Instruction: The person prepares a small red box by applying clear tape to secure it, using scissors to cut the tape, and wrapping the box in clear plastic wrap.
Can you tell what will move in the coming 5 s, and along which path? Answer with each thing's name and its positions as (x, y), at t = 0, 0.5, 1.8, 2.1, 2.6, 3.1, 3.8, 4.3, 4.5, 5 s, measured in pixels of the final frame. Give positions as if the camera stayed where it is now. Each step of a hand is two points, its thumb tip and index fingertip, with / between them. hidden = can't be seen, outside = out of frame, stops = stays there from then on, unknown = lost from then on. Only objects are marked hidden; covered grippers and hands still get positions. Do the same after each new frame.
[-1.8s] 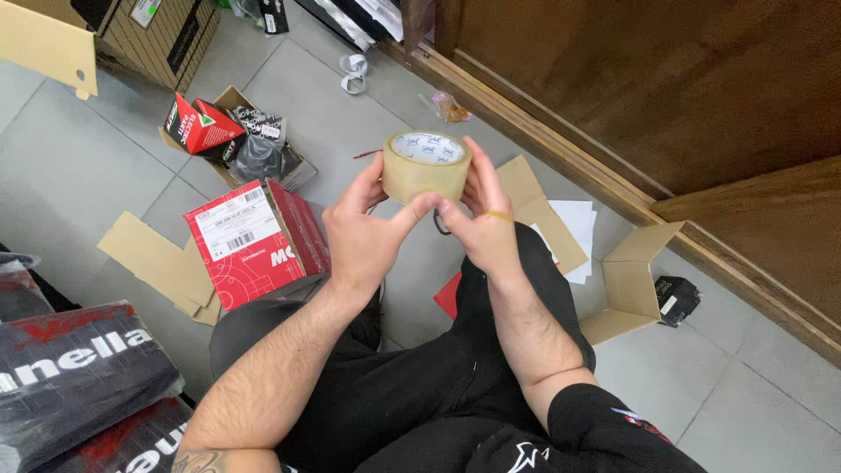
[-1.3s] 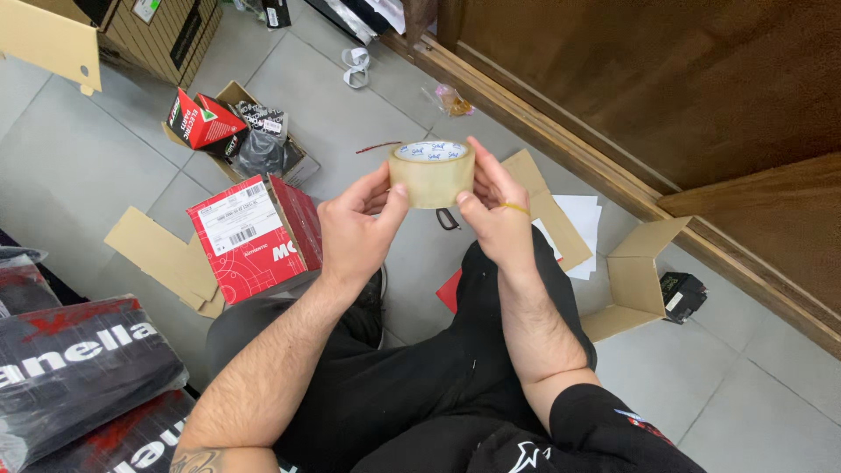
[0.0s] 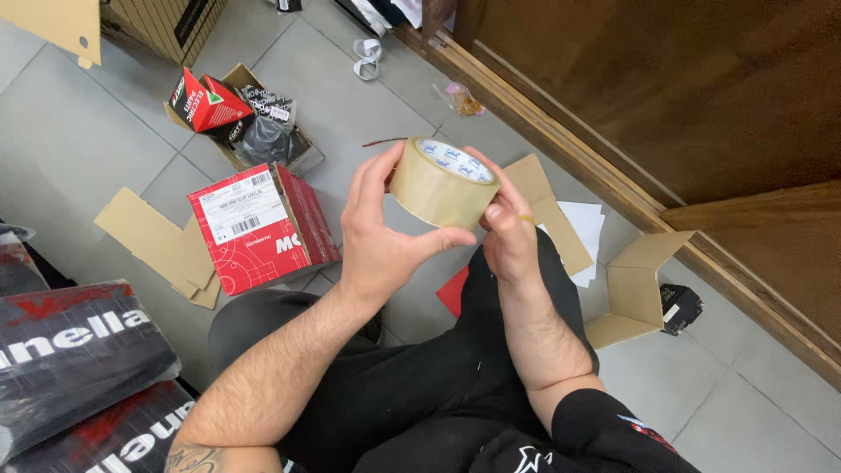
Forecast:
roll of clear packing tape: (443, 183) (438, 183) (441, 184) (437, 179) (464, 202) (461, 205) (464, 208) stops
left hand: (477, 240)/(396, 141) (476, 242)/(411, 157) (466, 220)/(439, 164) (463, 223)/(408, 145) (439, 218)/(424, 181) (444, 218)/(424, 185) (446, 221)/(429, 189) (445, 216)/(432, 191) (438, 211)/(428, 192) (435, 211)/(429, 188)
right hand: (488, 212)/(476, 149) (473, 221)/(465, 153) (469, 228)/(465, 166) (471, 212)/(460, 168) (471, 225)/(494, 218) stops

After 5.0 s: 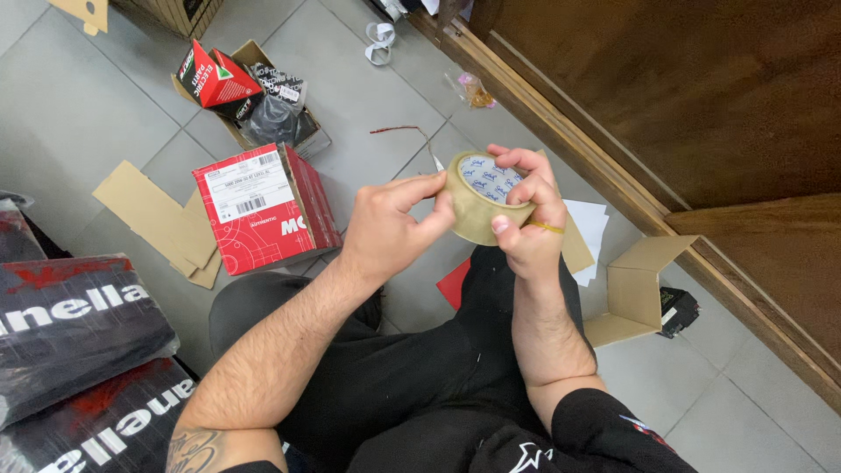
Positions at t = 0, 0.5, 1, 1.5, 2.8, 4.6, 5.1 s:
roll of clear packing tape: (488, 198) (502, 175) (489, 179) (482, 204) (444, 200) hidden (520, 306)
left hand: (453, 199)/(448, 176) (456, 197)/(460, 178) (444, 193)/(444, 192) (447, 214)/(442, 217) (430, 166)/(438, 168) unknown
right hand: (488, 217)/(513, 215) (473, 204)/(511, 212) (461, 213)/(498, 215) (499, 208)/(509, 205) (473, 157)/(413, 172) unknown

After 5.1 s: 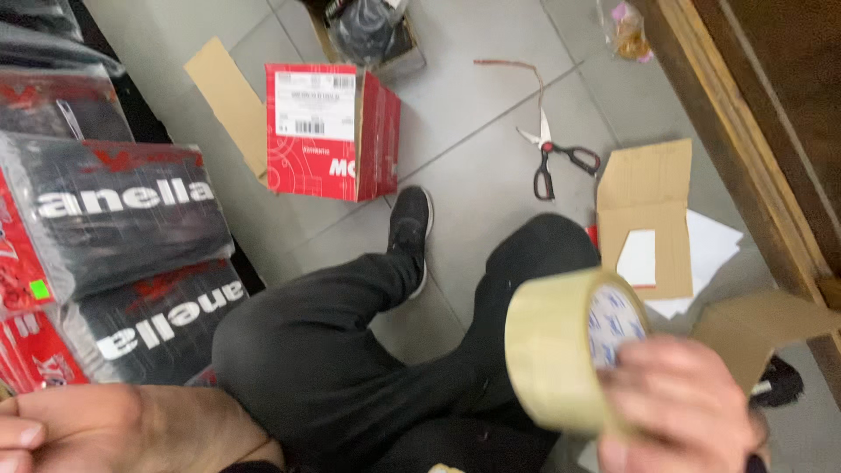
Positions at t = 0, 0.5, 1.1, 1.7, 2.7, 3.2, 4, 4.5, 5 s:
roll of clear packing tape: (578, 348) (484, 163) (477, 179) stops
small red box with white label: (331, 131) (331, 131) (331, 131) (331, 131) (331, 131) (331, 131) (331, 131) (331, 131) (310, 132)
strip of clear tape: hidden hidden (273, 334) (296, 226) (371, 169) (386, 172) (386, 170) (376, 170) (370, 168)
right hand: (635, 406)/(609, 386) (477, 175)/(479, 156) (434, 210)/(438, 203) (399, 233)/(405, 241) (444, 186)/(444, 195) (444, 190)/(445, 197) (426, 174)/(426, 182) (386, 168)/(388, 181) (393, 158)/(404, 148)

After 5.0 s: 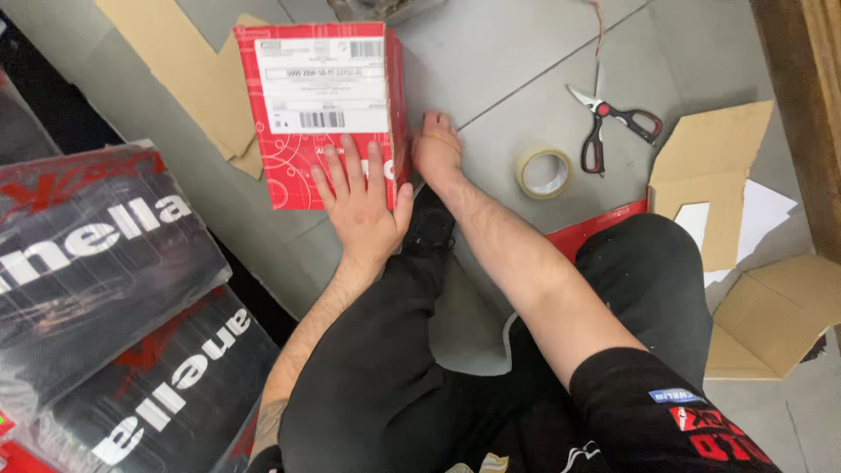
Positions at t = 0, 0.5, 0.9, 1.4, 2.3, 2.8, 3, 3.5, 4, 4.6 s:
roll of clear packing tape: (541, 172) (541, 172) (541, 172) (552, 163) (538, 220) (527, 204) (533, 206) (532, 199) (525, 230) (544, 222)
small red box with white label: (323, 116) (315, 115) (339, 128) stops
left hand: (408, 185)/(377, 142) (399, 184)/(372, 140) (386, 95)/(355, 57) (409, 36)/(382, 41) (518, 249)/(537, 183) (501, 212)/(496, 158) (506, 211)/(505, 177) (492, 202)/(484, 184) (487, 206)/(498, 200) (478, 227)/(487, 211)
right hand: (416, 126)/(428, 111) (394, 95)/(391, 94) (503, 180)/(515, 173) (548, 193)/(544, 184) (536, 218)/(513, 198) (497, 240)/(512, 228) (493, 244)/(512, 234) (499, 245)/(509, 221) (522, 257)/(521, 236) (524, 243)/(539, 220)

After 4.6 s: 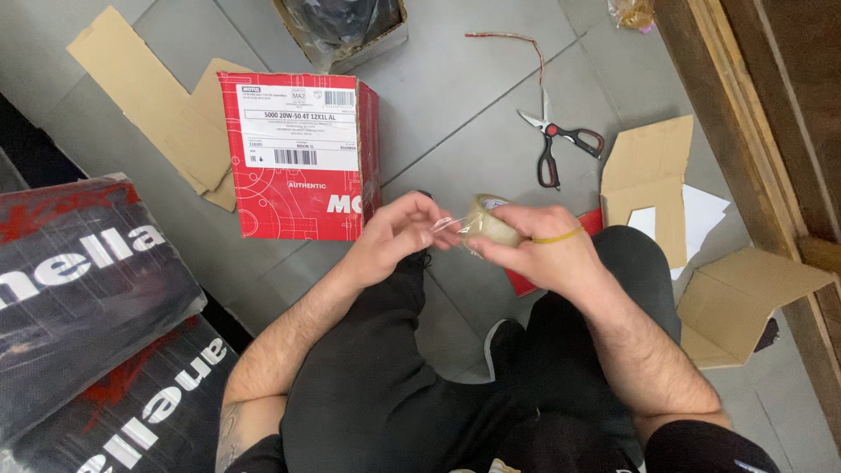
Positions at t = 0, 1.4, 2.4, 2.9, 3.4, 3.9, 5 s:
roll of clear packing tape: (491, 226) (703, 373) (503, 194) stops
strip of clear tape: (451, 226) (385, 425) (319, 424) (322, 420) (347, 371) (377, 131) (394, 136)
left hand: (433, 234)/(441, 220) (102, 399)/(136, 379) (79, 434)/(117, 416) (71, 452)/(92, 422) (110, 344)/(118, 352) (310, 108)/(285, 117) (373, 85)/(346, 102)
right hand: (476, 247)/(489, 226) (667, 431)/(689, 403) (488, 194)/(508, 195) (458, 257)/(476, 238) (496, 335)/(497, 334) (453, 139)/(450, 155) (456, 144)/(460, 166)

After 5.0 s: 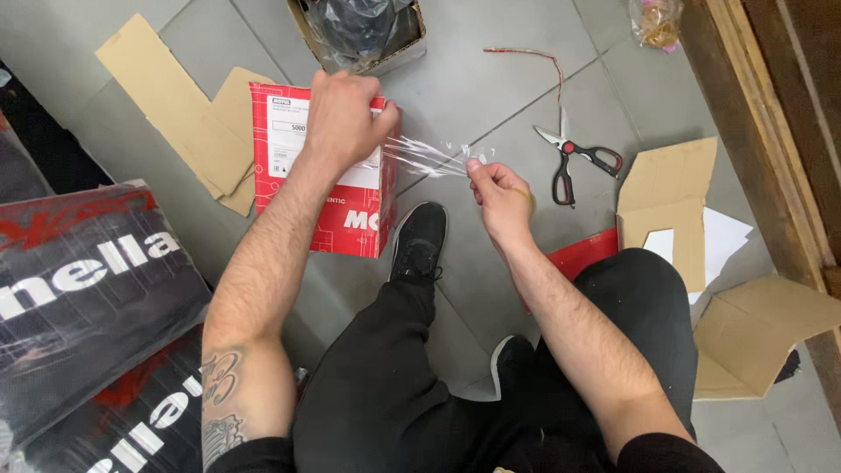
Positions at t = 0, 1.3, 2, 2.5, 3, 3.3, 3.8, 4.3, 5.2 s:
roll of clear packing tape: (513, 207) (513, 207) (513, 207) (513, 207) (489, 248) (499, 258) (499, 297) (511, 299) (540, 260)
small red box with white label: (325, 168) (317, 182) (464, 167) (469, 94) (477, 103) stops
strip of clear tape: (410, 152) (377, 161) hidden hidden hidden hidden hidden hidden hidden
left hand: (392, 102)/(365, 118) (382, 105)/(364, 129) (387, 61)/(380, 117) (411, 92)/(401, 76) (442, 206)/(439, 189) (469, 248)/(486, 218) (474, 275)/(483, 265) (472, 259)/(480, 247) (426, 206)/(426, 196)
right hand: (472, 161)/(475, 184) (390, 127)/(377, 132) (579, 199)/(553, 166) (553, 182)/(556, 174) (503, 244)/(512, 252) (498, 283)/(494, 254) (508, 312)/(495, 292) (519, 307)/(509, 289) (533, 270)/(539, 260)

